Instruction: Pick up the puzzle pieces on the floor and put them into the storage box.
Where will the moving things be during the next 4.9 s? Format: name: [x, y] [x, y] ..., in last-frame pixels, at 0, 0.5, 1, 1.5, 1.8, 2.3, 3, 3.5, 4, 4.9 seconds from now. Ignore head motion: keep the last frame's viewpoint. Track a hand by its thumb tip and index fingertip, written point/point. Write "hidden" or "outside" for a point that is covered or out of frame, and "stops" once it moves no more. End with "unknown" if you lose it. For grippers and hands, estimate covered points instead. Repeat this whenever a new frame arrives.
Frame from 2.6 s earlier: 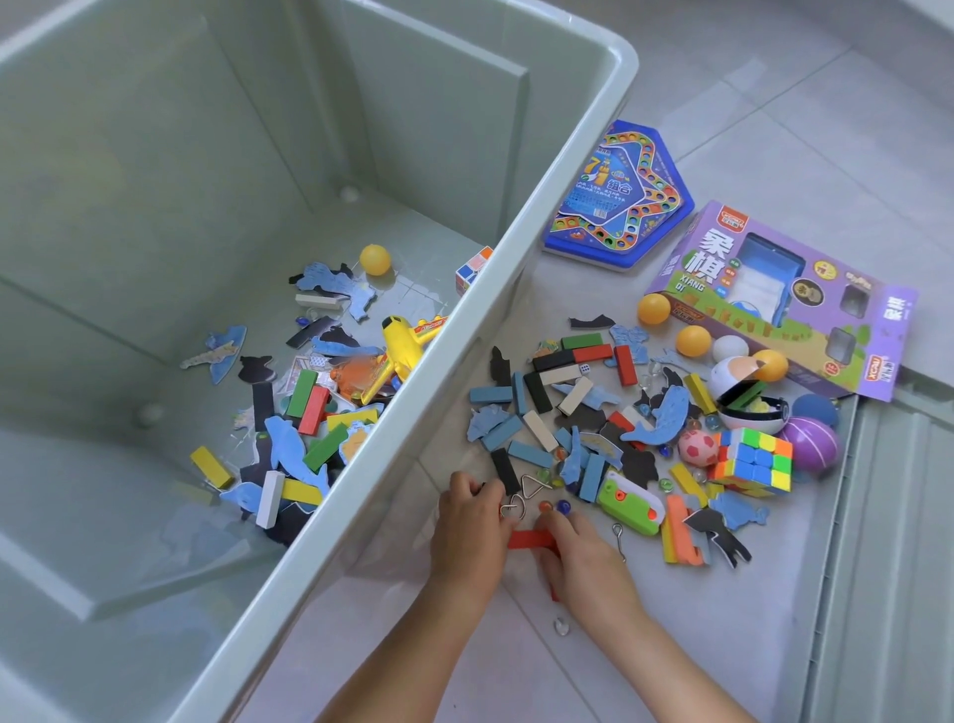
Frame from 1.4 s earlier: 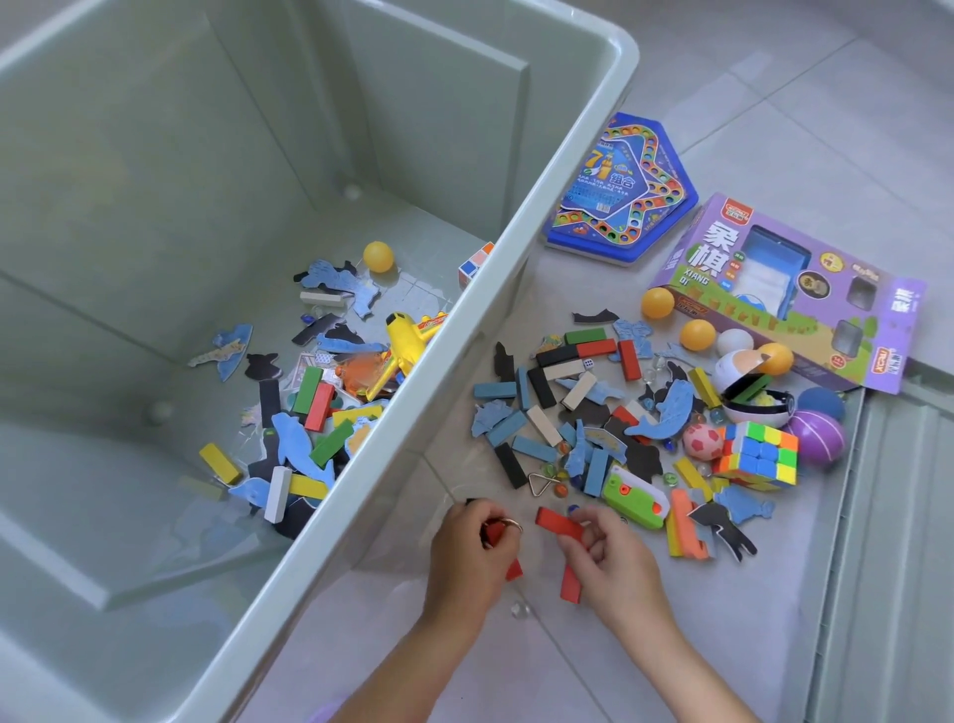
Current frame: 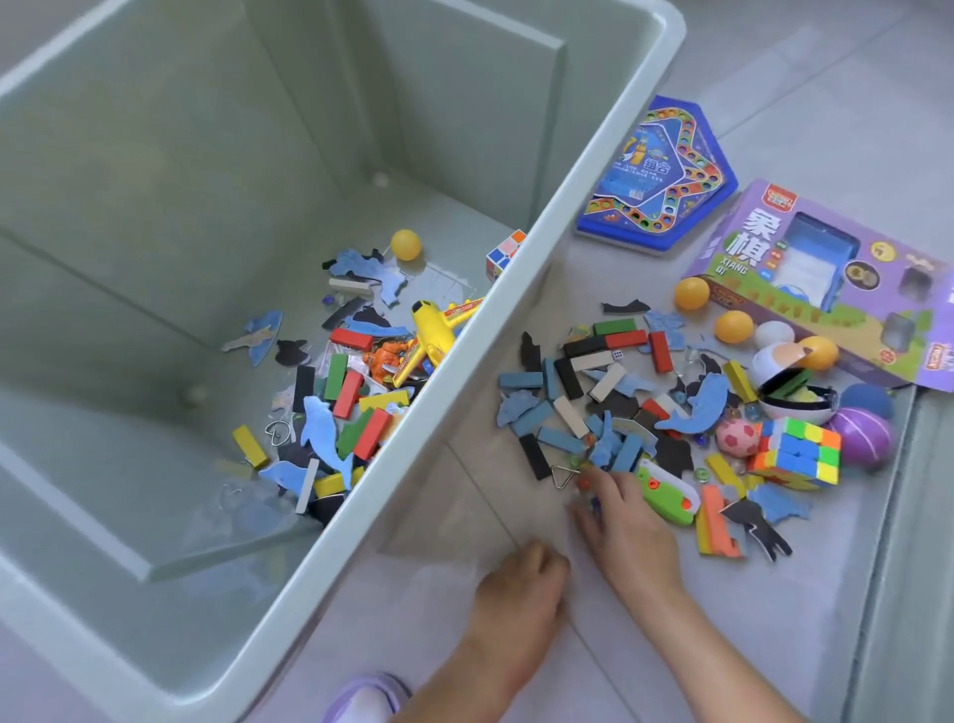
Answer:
black block: [535, 456] [535, 456] [535, 456] [535, 456] [536, 463] [522, 467] [542, 507] [225, 444] hidden hidden
handful of glass marbles: hidden hidden hidden hidden hidden [537, 474] [577, 462] [307, 392] hidden hidden
metal wire puzzle piece: hidden hidden hidden [649, 525] [649, 525] [649, 525] hidden hidden hidden [555, 543]
left hand: [563, 643]/[555, 601] [573, 536]/[567, 511] [272, 423]/[206, 316] [555, 485]/[552, 463] [538, 474]/[544, 432] [528, 477]/[518, 449] [567, 537]/[536, 473] [323, 491]/[207, 395] [563, 546]/[560, 514] [563, 542]/[559, 551]
right hand: [574, 510]/[584, 478] [558, 474]/[567, 457] [415, 325]/[420, 284] [557, 506]/[572, 470] [552, 488]/[547, 453] [539, 487]/[535, 467] [549, 455]/[555, 444] [281, 404]/[275, 361] [616, 501]/[618, 499] [570, 471]/[573, 451]

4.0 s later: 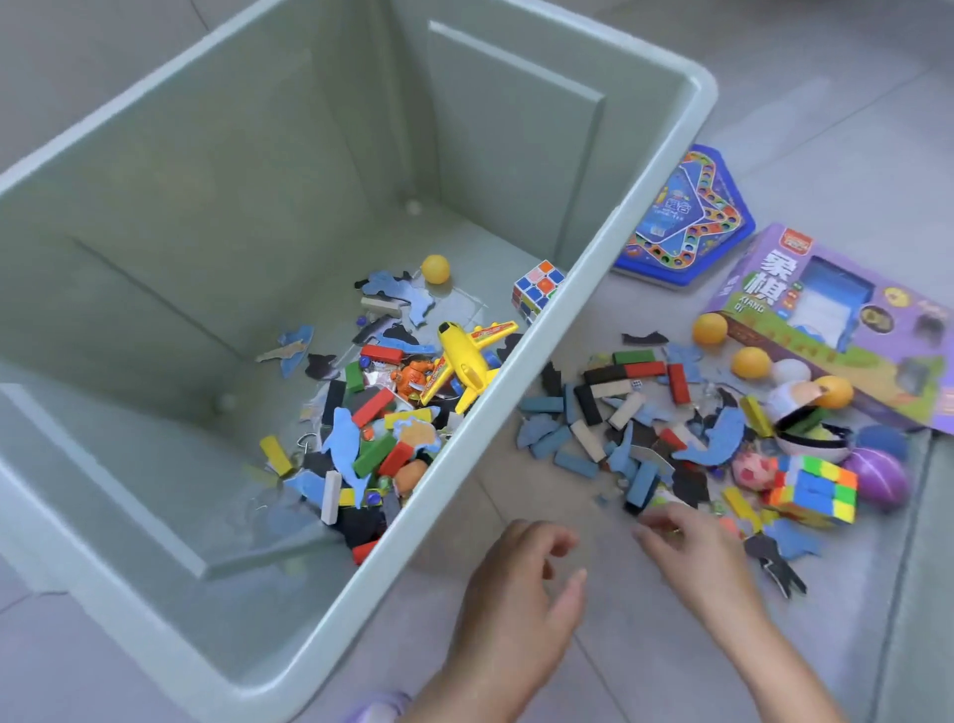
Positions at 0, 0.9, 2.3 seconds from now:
left hand: [590, 569]/[586, 537] [584, 566]/[581, 575] [474, 503]/[470, 442]
right hand: [635, 528]/[637, 527] [589, 497]/[593, 477] [679, 571]/[703, 529]

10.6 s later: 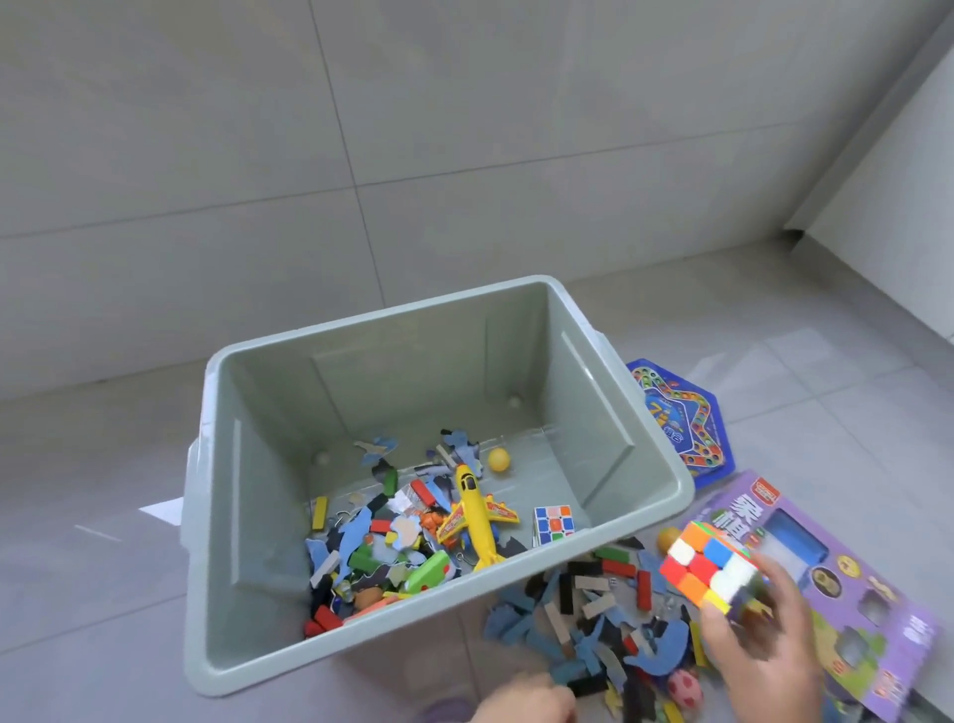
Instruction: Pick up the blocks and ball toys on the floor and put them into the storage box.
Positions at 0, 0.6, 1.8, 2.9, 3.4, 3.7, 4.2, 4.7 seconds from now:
stickerless puzzle cube: [710, 568] [466, 548] stops
white hinged ball toy: hidden hidden [615, 461] [515, 518] stops
bunch of blue blocks: hidden hidden hidden [566, 673] [550, 684] [549, 688] [555, 683] [395, 549]
black block and blue pieces: hidden hidden hidden [582, 686] [593, 689] [597, 688] [610, 656] hidden
left hand: [559, 679]/[546, 700] [568, 722]/[550, 695] [583, 699]/[569, 678] [557, 688]/[553, 640] [530, 678]/[539, 651] [541, 696]/[540, 664] [586, 719]/[566, 660] [394, 541]/[389, 511]
right hand: [697, 608]/[732, 552] [707, 556]/[711, 534] [615, 526]/[606, 511] [593, 686]/[579, 626] [587, 702]/[594, 658] [588, 704]/[599, 662] [588, 699]/[600, 646] [475, 533]/[471, 489]

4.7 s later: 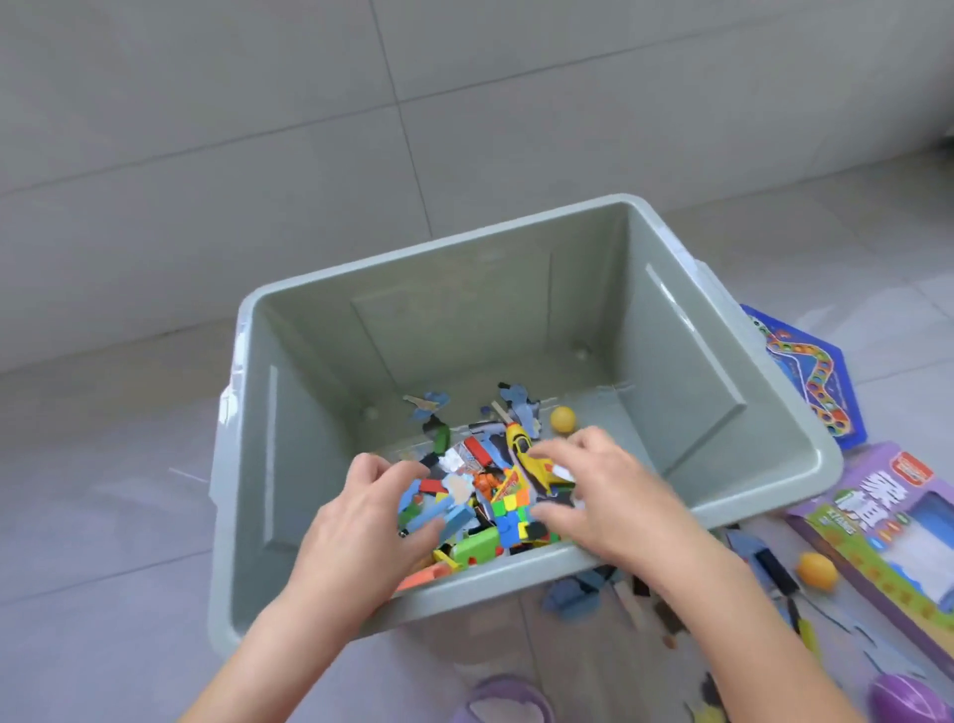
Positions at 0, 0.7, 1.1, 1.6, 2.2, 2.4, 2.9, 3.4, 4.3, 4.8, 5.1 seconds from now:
handful of blue pieces: [572, 593] [587, 587] [587, 600] [614, 671] hidden hidden hidden hidden hidden hidden hidden
pale wooden block: [631, 605] [631, 605] [651, 604] [683, 603] [556, 513] stops
blue block and dark puzzle piece: hidden hidden hidden hidden hidden [587, 574] [594, 567] [605, 569] [590, 624] [597, 644] [608, 623]
black-backed puzzle pieces: hidden hidden [737, 721] [737, 721] [737, 721] [737, 721] [723, 709] [697, 693] [648, 701] [682, 690] [746, 597]
left hand: [438, 508]/[432, 472] [581, 619]/[588, 582] [578, 604]/[580, 569] [633, 694]/[640, 654] [592, 650]/[599, 618] [641, 722]/[651, 676] [565, 665]/[587, 626] [594, 610]/[603, 561] [581, 649]/[580, 620] [617, 679]/[596, 643] [649, 690]/[611, 630]
right hand: [536, 504]/[530, 451] [651, 645]/[662, 627] [613, 603]/[625, 596] [664, 626]/[685, 628] [753, 505]/[757, 498] [776, 668]/[791, 657] [691, 707]/[752, 717] [679, 710]/[726, 672] [651, 721]/[669, 692] [652, 702]/[674, 700] [645, 630]/[701, 559]

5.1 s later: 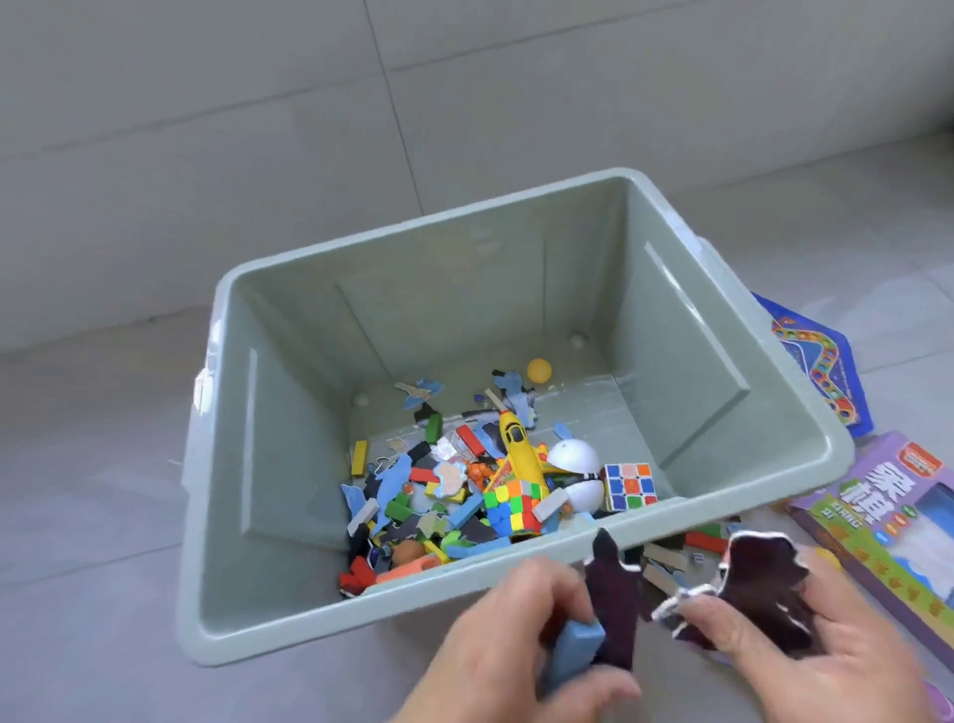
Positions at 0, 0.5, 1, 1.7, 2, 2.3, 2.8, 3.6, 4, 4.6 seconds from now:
blue block and dark puzzle piece: [599, 619] [537, 494] [546, 491] [546, 491] [546, 491] [546, 491] [546, 491] [546, 491] hidden hidden
animal puzzle piece with yellow block: outside outside outside outside outside outside outside [726, 660] [659, 543] [586, 412]
yellow block: outside outside outside outside outside outside outside [699, 665] hidden hidden
blue and green marbles: outside outside outside outside hidden hidden hidden [670, 655] hidden hidden
left hand: [642, 693]/[601, 628] [551, 545]/[546, 533] [673, 678]/[666, 659] outside/[718, 699] [715, 716]/[730, 709] [726, 701]/[724, 693] [750, 705]/[753, 688] [678, 667]/[682, 614] [482, 515]/[485, 449] [632, 667]/[651, 602]
right hand: [638, 628]/[701, 550] [830, 523]/[874, 494] outside outside outside outside outside [692, 628]/[715, 633] [516, 486]/[529, 431] [706, 702]/[773, 672]

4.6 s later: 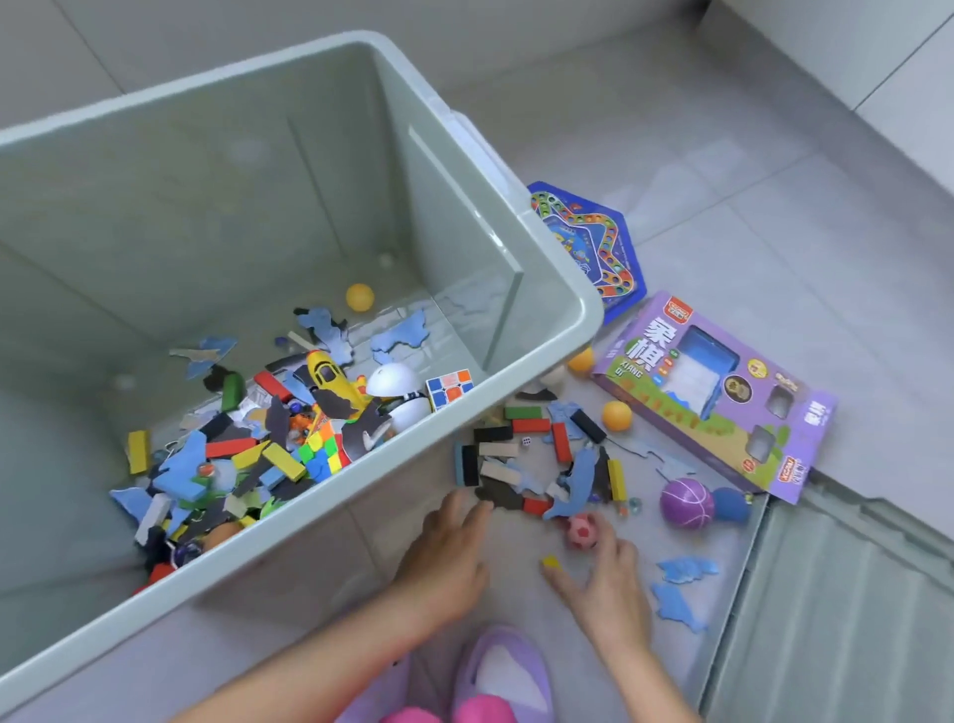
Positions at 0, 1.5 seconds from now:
small pink spotted ball: [581, 531] [547, 602]
pale block and dark pieces: [501, 476] [496, 545]
left hand: [479, 558]/[489, 496] [490, 543]/[480, 523]
right hand: [545, 560]/[593, 515] [521, 591]/[532, 602]

